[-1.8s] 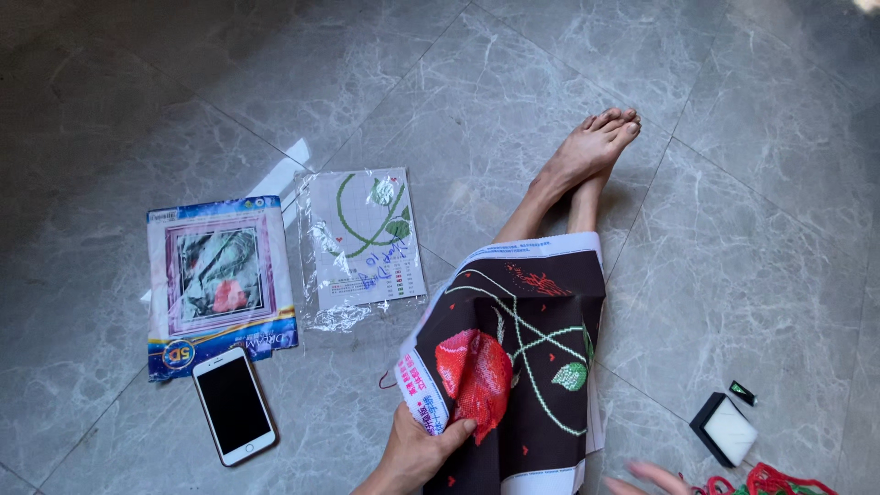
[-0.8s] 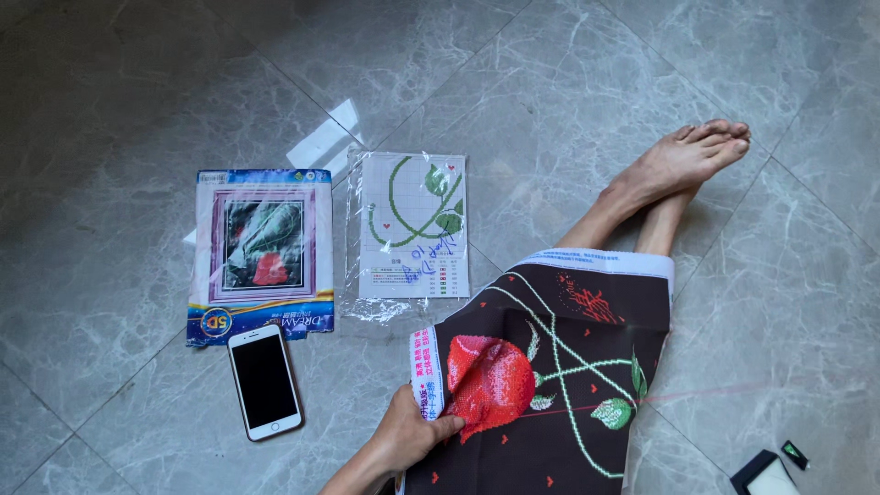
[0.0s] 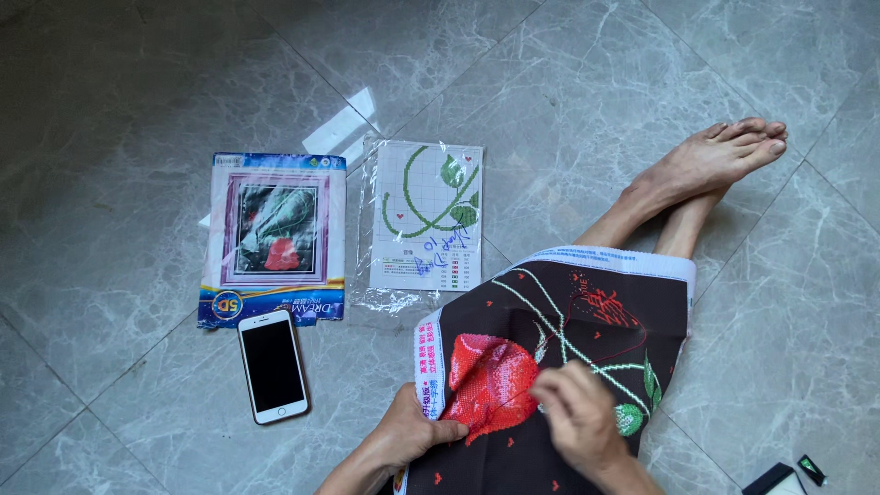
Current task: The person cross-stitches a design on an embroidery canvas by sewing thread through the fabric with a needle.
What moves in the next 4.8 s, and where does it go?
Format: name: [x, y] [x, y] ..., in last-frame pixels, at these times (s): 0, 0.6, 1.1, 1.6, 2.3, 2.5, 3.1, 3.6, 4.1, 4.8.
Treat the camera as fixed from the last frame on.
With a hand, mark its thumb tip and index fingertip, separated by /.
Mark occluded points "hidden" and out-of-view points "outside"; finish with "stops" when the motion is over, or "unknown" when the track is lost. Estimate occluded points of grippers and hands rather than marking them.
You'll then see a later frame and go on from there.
black cross-stitch canvas with red rose: [547, 364] [547, 369] [548, 374] [548, 379] stops
needle with red thread: [533, 391] [711, 338] [584, 409] [479, 472] [489, 453] [487, 451] [486, 451] [485, 447] [482, 443] [482, 452]
left hand: [469, 429]/[459, 402] [472, 428]/[461, 409] [474, 433]/[466, 403] [478, 446]/[471, 417] [478, 453]/[470, 432] [477, 453]/[471, 423] [478, 453]/[474, 433] [480, 458]/[475, 428] [476, 452]/[475, 423] [482, 467]/[492, 420]
right hand: [535, 389]/[536, 389] [724, 335]/[730, 345] [602, 430]/[605, 402] [481, 470]/[483, 472] [503, 465]/[494, 451] [504, 464]/[490, 448] [502, 470]/[488, 448] [501, 459]/[487, 444] [493, 441]/[494, 449] [488, 452]/[483, 460]

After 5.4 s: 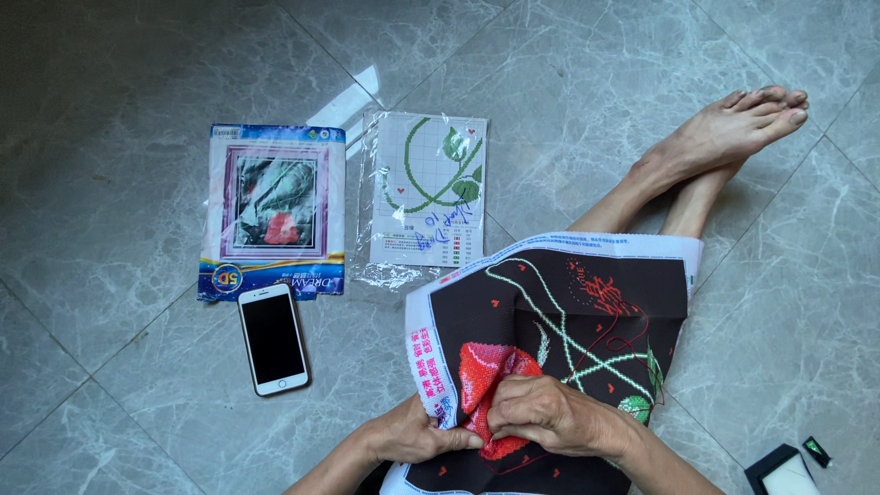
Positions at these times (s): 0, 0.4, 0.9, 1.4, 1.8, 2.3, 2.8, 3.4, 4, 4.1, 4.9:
black cross-stitch canvas with red rose: [550, 357] [550, 358] [550, 360] [550, 366] [548, 359] [549, 363] [555, 317] [554, 304] stops
needle with red thread: [488, 433] [512, 430] [500, 452] [505, 436] [483, 393] [490, 422] [494, 376] [492, 368] [494, 370] stops
left hand: [483, 441]/[486, 420] [484, 429]/[488, 373] [491, 433]/[491, 385] [495, 439]/[492, 393] [489, 439]/[491, 379] [487, 441]/[495, 385] [493, 373]/[498, 333] [490, 363]/[497, 328] [493, 371]/[498, 341] [493, 372]/[496, 343] [493, 377]/[496, 349]
right hand: [493, 434]/[492, 434] [506, 431]/[512, 416] [502, 452]/[502, 452] [509, 436]/[511, 433] [499, 399]/[495, 399] [509, 423]/[496, 421] [520, 362]/[497, 369] [520, 354]/[491, 364] [513, 354]/[493, 369] [512, 355]/[496, 370] [517, 361]/[494, 375]

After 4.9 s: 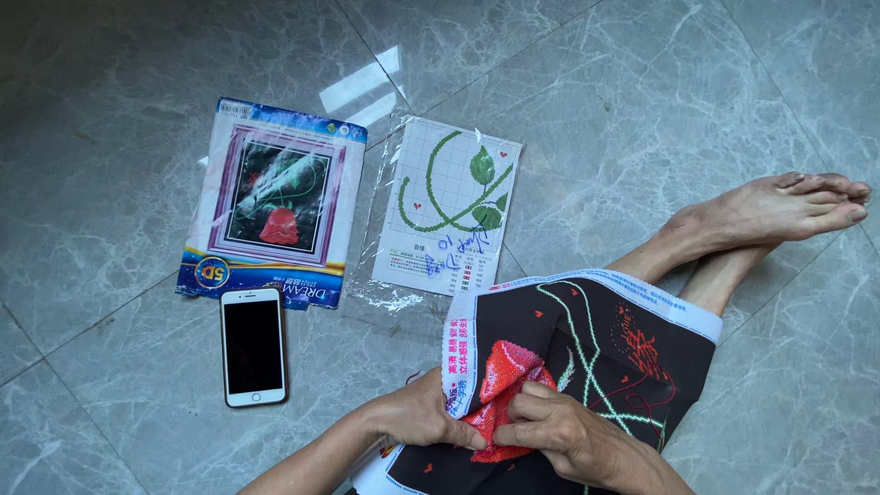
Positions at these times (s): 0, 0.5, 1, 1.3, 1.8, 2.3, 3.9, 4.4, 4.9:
black cross-stitch canvas with red rose: [567, 378] [567, 380] [569, 381] [569, 381] [570, 383] [570, 386] [558, 446] [545, 445] [540, 445]
needle with red thread: [491, 441] [492, 445] [493, 454] [498, 455] [497, 459] [497, 456] [497, 493] outside outside
left hand: [490, 444]/[495, 407] [490, 449]/[500, 408] [491, 460]/[492, 429] [490, 462]/[501, 422] [496, 465]/[514, 423] [494, 462]/[506, 421] [493, 462]/[494, 431] [481, 445]/[480, 423] [468, 479]/[472, 429]
right hand: [517, 429]/[490, 438] [514, 431]/[489, 444] [509, 443]/[494, 451] [515, 447]/[501, 454] [513, 451]/[495, 459] [514, 454]/[500, 458] outside outside outside

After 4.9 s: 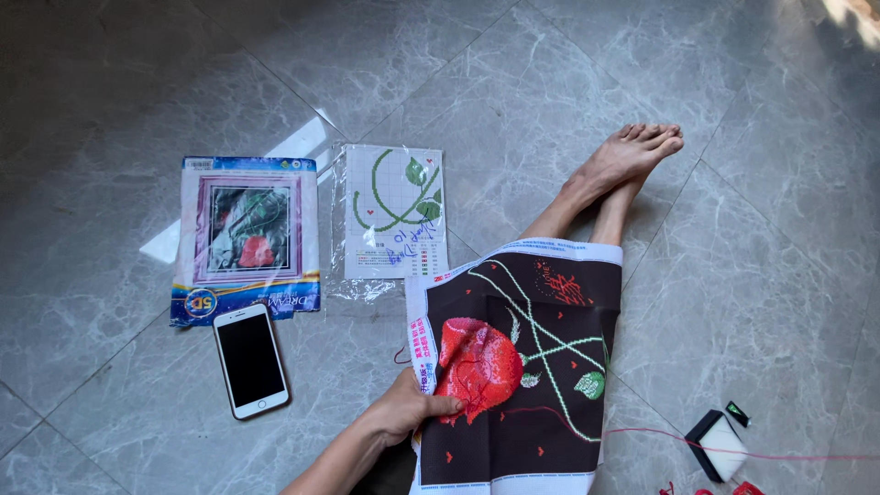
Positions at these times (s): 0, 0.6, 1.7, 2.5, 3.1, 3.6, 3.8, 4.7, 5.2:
black cross-stitch canvas with red rose: [514, 364] [516, 354] [517, 353] [519, 353] [519, 354] [550, 346] [600, 313] [514, 350] [512, 341]
needle with red thread: [715, 447] [496, 417] [594, 335] [483, 423] [497, 425] [577, 426] [756, 429] [608, 423] [549, 461]
left hand: [464, 406]/[459, 374] [460, 413]/[457, 381] [462, 413]/[459, 384] [478, 421]/[466, 405] [476, 421]/[468, 398] [527, 366]/[521, 342] [638, 365]/[650, 375] [519, 443]/[517, 446] [506, 438]/[502, 414]
right hand: outside/[685, 486] [502, 417]/[502, 417] [594, 348]/[609, 319] [487, 425]/[490, 423] [512, 428]/[502, 424] [588, 436]/[578, 432] [812, 451]/[828, 482] [615, 436]/[615, 426] [552, 463]/[548, 471]

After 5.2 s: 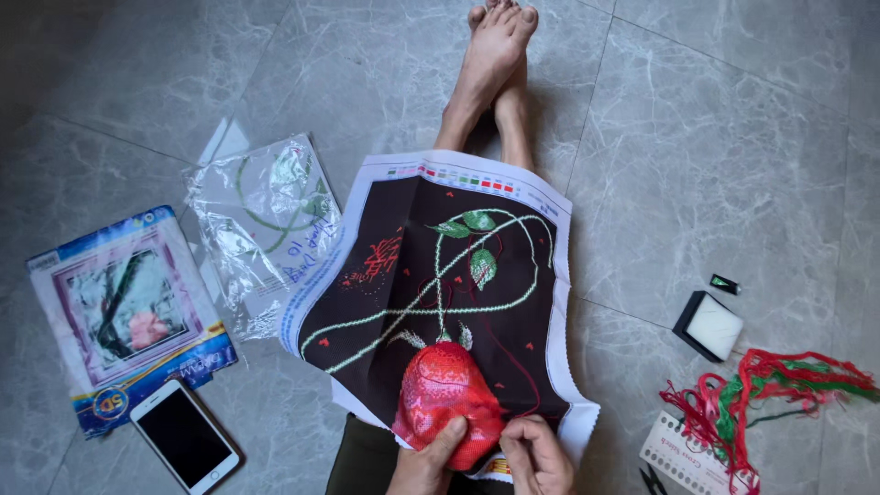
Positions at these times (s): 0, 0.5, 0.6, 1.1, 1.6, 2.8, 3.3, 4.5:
needle with red thread: [503, 432] [522, 435] [526, 434] [511, 436] [507, 443] [479, 422] [465, 409] [496, 429]
left hand: [461, 418]/[456, 392] [486, 445]/[477, 414] [487, 445]/[477, 411] [486, 447]/[479, 416] [485, 447]/[481, 417] [477, 435]/[467, 411] [478, 432]/[461, 403] [485, 430]/[463, 399]
right hand: [506, 433]/[505, 442] [529, 439]/[529, 428] [533, 439]/[531, 429] [522, 442]/[513, 432] [523, 449]/[509, 443] [484, 425]/[479, 413] [464, 408]/[469, 413] [508, 445]/[498, 426]

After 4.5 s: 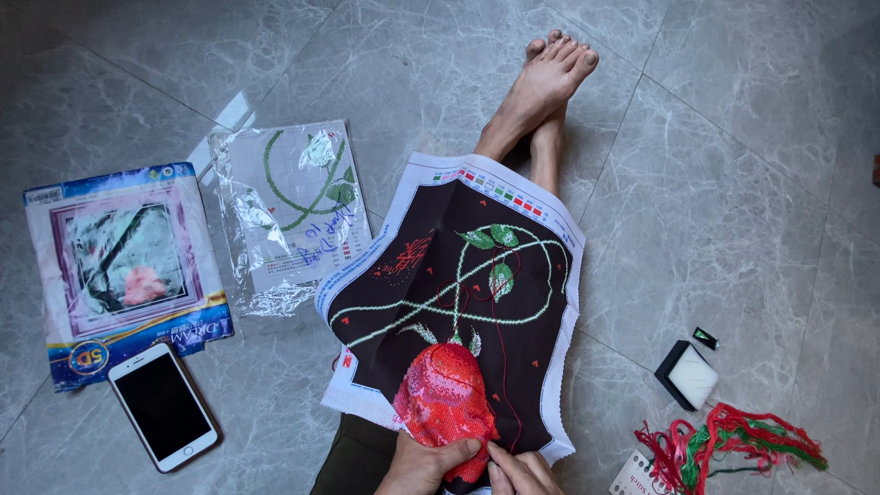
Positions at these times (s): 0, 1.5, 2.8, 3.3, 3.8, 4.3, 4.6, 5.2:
needle with red thread: [488, 444] [487, 445] [498, 446] [508, 445] [503, 447] [504, 443] [505, 447] [467, 406]
left hand: [481, 443]/[460, 410] [479, 444]/[464, 410] [487, 430]/[486, 417] [500, 425]/[501, 418] [499, 430]/[496, 418] [499, 430]/[492, 415] [500, 433]/[490, 409] [465, 408]/[460, 402]
right hand: [497, 462]/[491, 441] [494, 457]/[485, 441] [501, 459]/[498, 444] [508, 455]/[503, 447] [502, 453]/[505, 449] [504, 449]/[504, 444] [505, 450]/[511, 448] [469, 403]/[477, 403]

